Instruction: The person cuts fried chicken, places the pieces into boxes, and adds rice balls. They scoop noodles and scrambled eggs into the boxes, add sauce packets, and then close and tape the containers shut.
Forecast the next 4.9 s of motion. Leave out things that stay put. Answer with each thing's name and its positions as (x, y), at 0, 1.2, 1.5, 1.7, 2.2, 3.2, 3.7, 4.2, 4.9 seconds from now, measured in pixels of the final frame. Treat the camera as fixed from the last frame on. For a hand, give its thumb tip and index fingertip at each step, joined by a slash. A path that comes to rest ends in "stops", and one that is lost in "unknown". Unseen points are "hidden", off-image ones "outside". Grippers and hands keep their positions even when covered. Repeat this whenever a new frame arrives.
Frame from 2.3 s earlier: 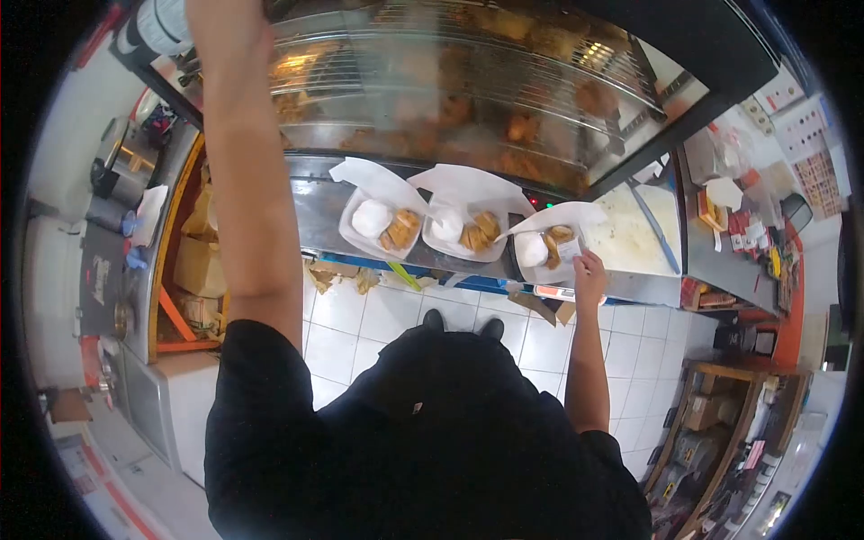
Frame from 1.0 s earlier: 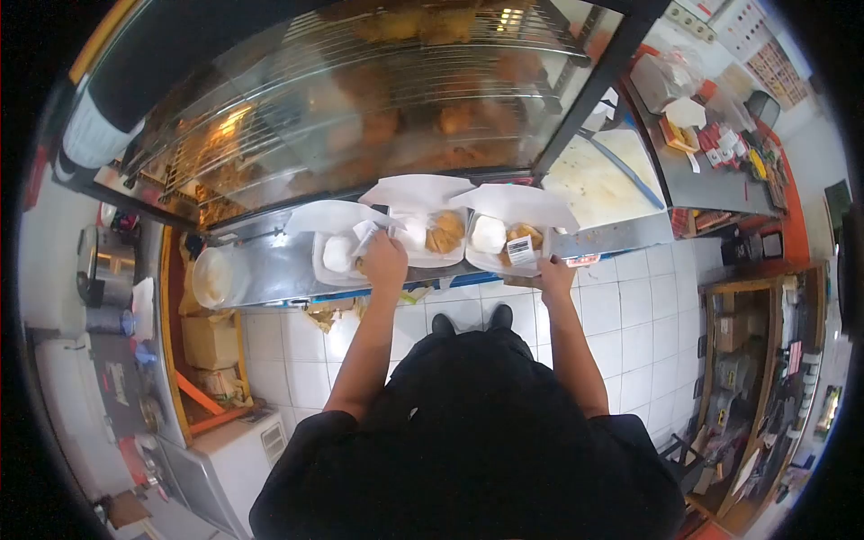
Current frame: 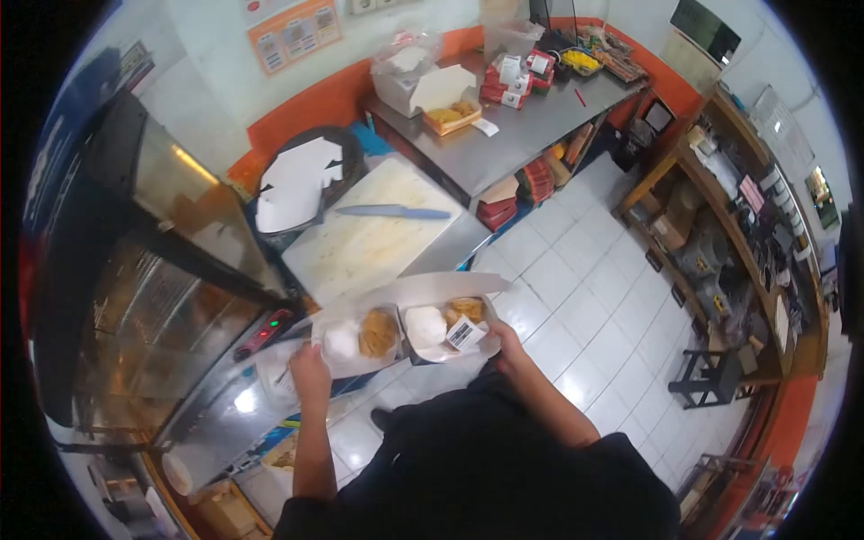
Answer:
orange-lidded meal box with rice and chicken: (448, 328) (535, 113) stops
orange-lidded meal box with rice and chicken: (360, 336) (498, 128) stops
white paper meal box with rice and chicken: (281, 371) (459, 135) (470, 118) (474, 120) (474, 120) (462, 128) (460, 140) stops
white printed order slip: (464, 333) (542, 120) (539, 106) (541, 106) (559, 114) stops
white printed order slip: hidden (472, 129) (483, 118) (491, 112) (482, 126) (489, 137) (496, 172) (493, 166) (490, 173)
left hand: (317, 348)/(316, 353) (482, 123)/(476, 128) (492, 113)/(485, 114) (517, 117)/(510, 115) (493, 131)/(484, 134) (474, 141)/(470, 137) (473, 153)/(471, 147) (496, 165)/(491, 156) (538, 83)/(536, 78)
right hand: (489, 333)/(477, 321) (553, 119)/(550, 115) (549, 109)/(540, 98) (550, 107)/(541, 99) (559, 112)/(561, 106) (503, 140)/(490, 137) (504, 166)/(490, 166) (535, 124)/(516, 126) (507, 36)/(503, 36)

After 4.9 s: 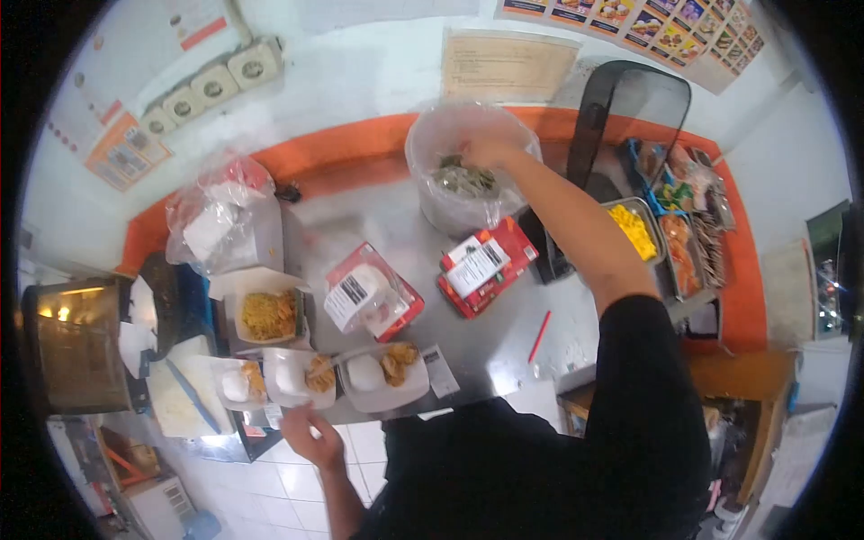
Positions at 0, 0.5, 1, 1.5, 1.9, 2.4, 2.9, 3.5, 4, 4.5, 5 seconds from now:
green sauce packet: hidden hidden hidden hidden (418, 191) (402, 371) stops
green sauce packet: hidden hidden (452, 241) (381, 425) (336, 467) (282, 392) hidden hidden hidden hidden hidden
green sauce packet: hidden hidden (445, 245) (380, 421) (338, 459) (288, 380) (239, 368) hidden hidden hidden (240, 382)
brown sauce packet: hidden hidden hidden hidden hidden hidden hidden hidden hidden (711, 233) (501, 370)
brown sauce packet: hidden hidden hidden hidden hidden hidden hidden hidden hidden (712, 234) (508, 383)
brown sauce packet: hidden hidden hidden hidden hidden hidden hidden hidden hidden (722, 233) (502, 382)
left hand: (309, 416)/(309, 406) (364, 422)/(361, 408) (469, 232)/(431, 181) (366, 403)/(371, 405) (323, 453)/(322, 456) (262, 384)/(271, 388) (233, 376)/(213, 366) (578, 379)/(575, 360) (653, 312)/(650, 302) (706, 263)/(705, 244) (507, 375)/(513, 363)
right hand: (466, 164)/(464, 156) (468, 148)/(468, 150) (452, 202)/(446, 209) (455, 175)/(453, 168) (426, 184)/(427, 182) (433, 363)/(435, 353) (508, 392)/(508, 384) (710, 263)/(711, 259) (705, 219)/(706, 219) (727, 229)/(724, 228) (530, 366)/(531, 350)

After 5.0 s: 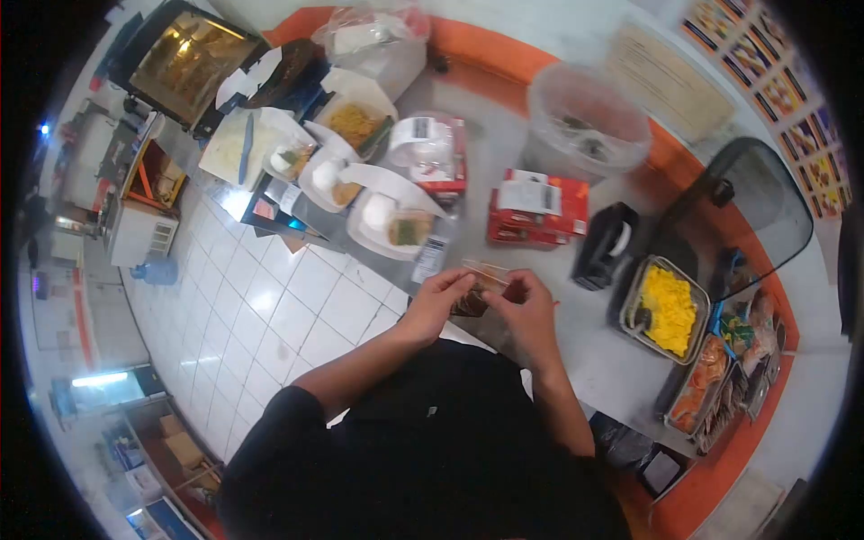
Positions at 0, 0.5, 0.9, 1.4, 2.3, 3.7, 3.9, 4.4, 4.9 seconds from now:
brown sauce packet: (475, 290) (363, 248) (365, 240) (366, 234) (411, 226) stops
brown sauce packet: (468, 296) (367, 256) (370, 250) (371, 244) (341, 188) stops
brown sauce packet: (466, 297) (353, 251) (355, 244) (356, 237) (327, 182) (290, 158) stops
metal serving spoon: (643, 319) hidden hidden hidden hidden (672, 296) (663, 288) (654, 288) (655, 303)
left hand: (471, 274)/(486, 276) (328, 218)/(348, 216) (328, 211)/(349, 209) (328, 204)/(350, 203) (307, 160)/(316, 153) (615, 329)/(620, 311) (633, 319)/(635, 294) stops
right hand: (496, 290)/(510, 280) (355, 224)/(363, 220) (356, 215)/(362, 213) (353, 217)/(362, 205) (421, 244)/(434, 234) (656, 320)/(662, 310) (647, 312)/(654, 300) (649, 305)/(647, 301) (661, 321)/(657, 317)

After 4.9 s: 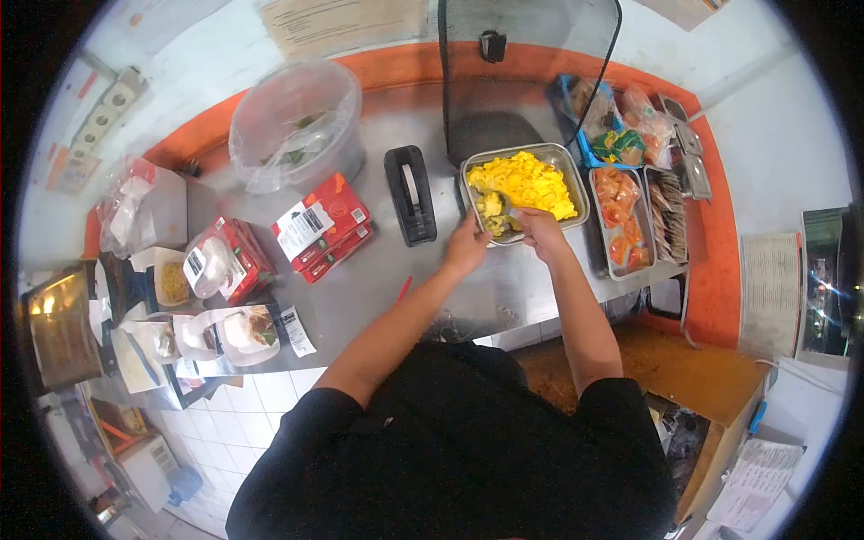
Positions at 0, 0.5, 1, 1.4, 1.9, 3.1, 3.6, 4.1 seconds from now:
metal serving spoon: (494, 205) (362, 280) (234, 337) (338, 254) (474, 186) (438, 205) (179, 359) (154, 346)
left hand: (488, 235)/(472, 207) (359, 347)/(365, 331) (276, 377)/(278, 367) (340, 358)/(350, 353) (484, 233)/(466, 207) (359, 352)/(363, 330) (231, 401)/(232, 389) (235, 385)/(240, 374)
right hand: (518, 212)/(512, 211) (412, 279)/(405, 278) (267, 337)/(265, 329) (371, 276)/(372, 277) (484, 193)/(487, 192) (475, 212)/(480, 217) (205, 353)/(210, 351) (189, 346)/(191, 341)

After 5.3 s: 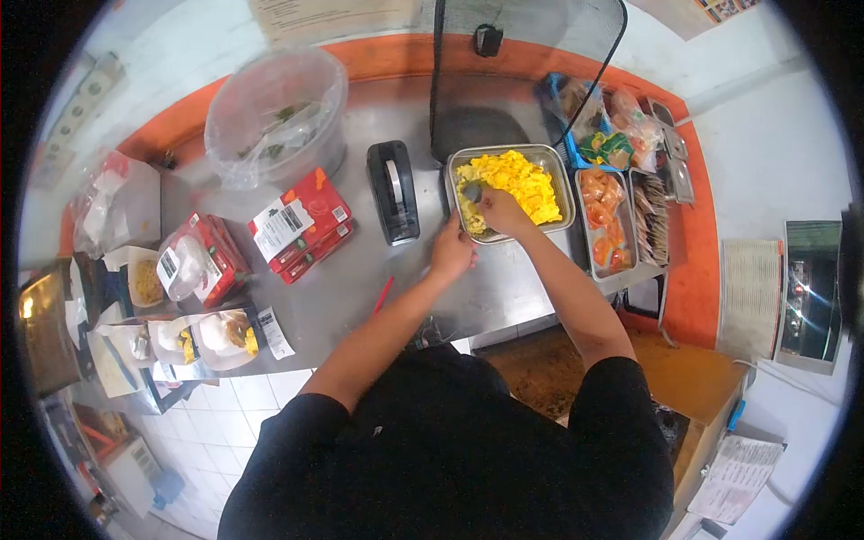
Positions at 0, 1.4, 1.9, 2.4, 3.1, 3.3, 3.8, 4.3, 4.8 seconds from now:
metal serving spoon: (473, 192) (142, 344) (244, 268) (494, 223) stops
left hand: (466, 235)/(457, 208) (210, 444)/(209, 426) (198, 406)/(199, 386) (172, 344)/(157, 329) (218, 362)/(207, 354) (214, 355)/(210, 353) (221, 366)/(208, 349) (231, 375)/(219, 352) (243, 373)/(230, 350)
right hand: (478, 206)/(482, 208) (142, 353)/(144, 345) (242, 313)/(245, 311) (328, 279)/(328, 260) (266, 341)/(265, 329) (254, 345)/(259, 337) (258, 358)/(250, 329) (267, 364)/(259, 334) (268, 360)/(261, 343)

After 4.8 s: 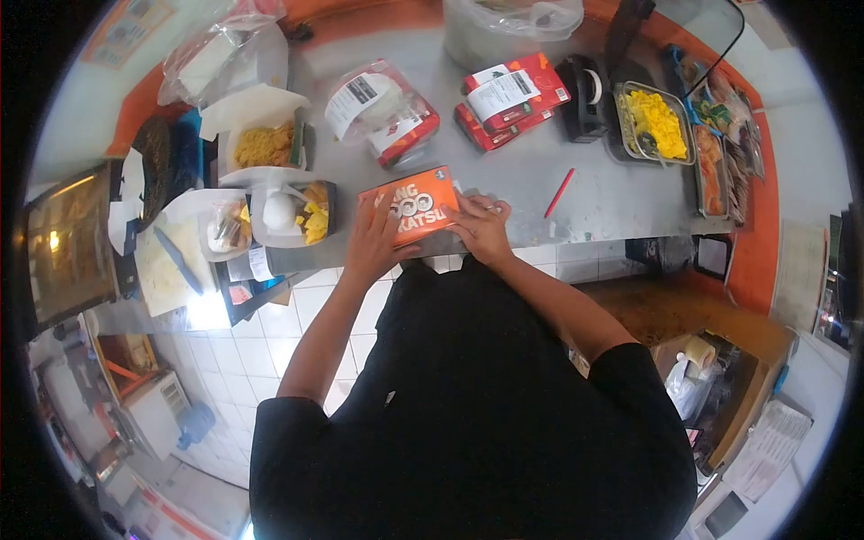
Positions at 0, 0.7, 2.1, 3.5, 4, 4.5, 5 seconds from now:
orange-lidded meal box with rice and chicken: (412, 208) (428, 197) (448, 190) (455, 188) stops
orange-lidded meal box with rice and chicken: (293, 212) (293, 212) (293, 212) (343, 224) (343, 230) (343, 227) (349, 214)
left hand: (411, 245)/(408, 212) (433, 229)/(434, 190) (415, 228)/(388, 191) (306, 251)/(298, 240) (321, 272)/(304, 243) (341, 266)/(327, 237) (360, 246)/(351, 205)
right hand: (449, 231)/(444, 210) (607, 110)/(612, 108) (458, 171)/(481, 153) (381, 220)/(376, 201) (372, 253)/(369, 213) (375, 247)/(360, 225) (621, 139)/(624, 135)

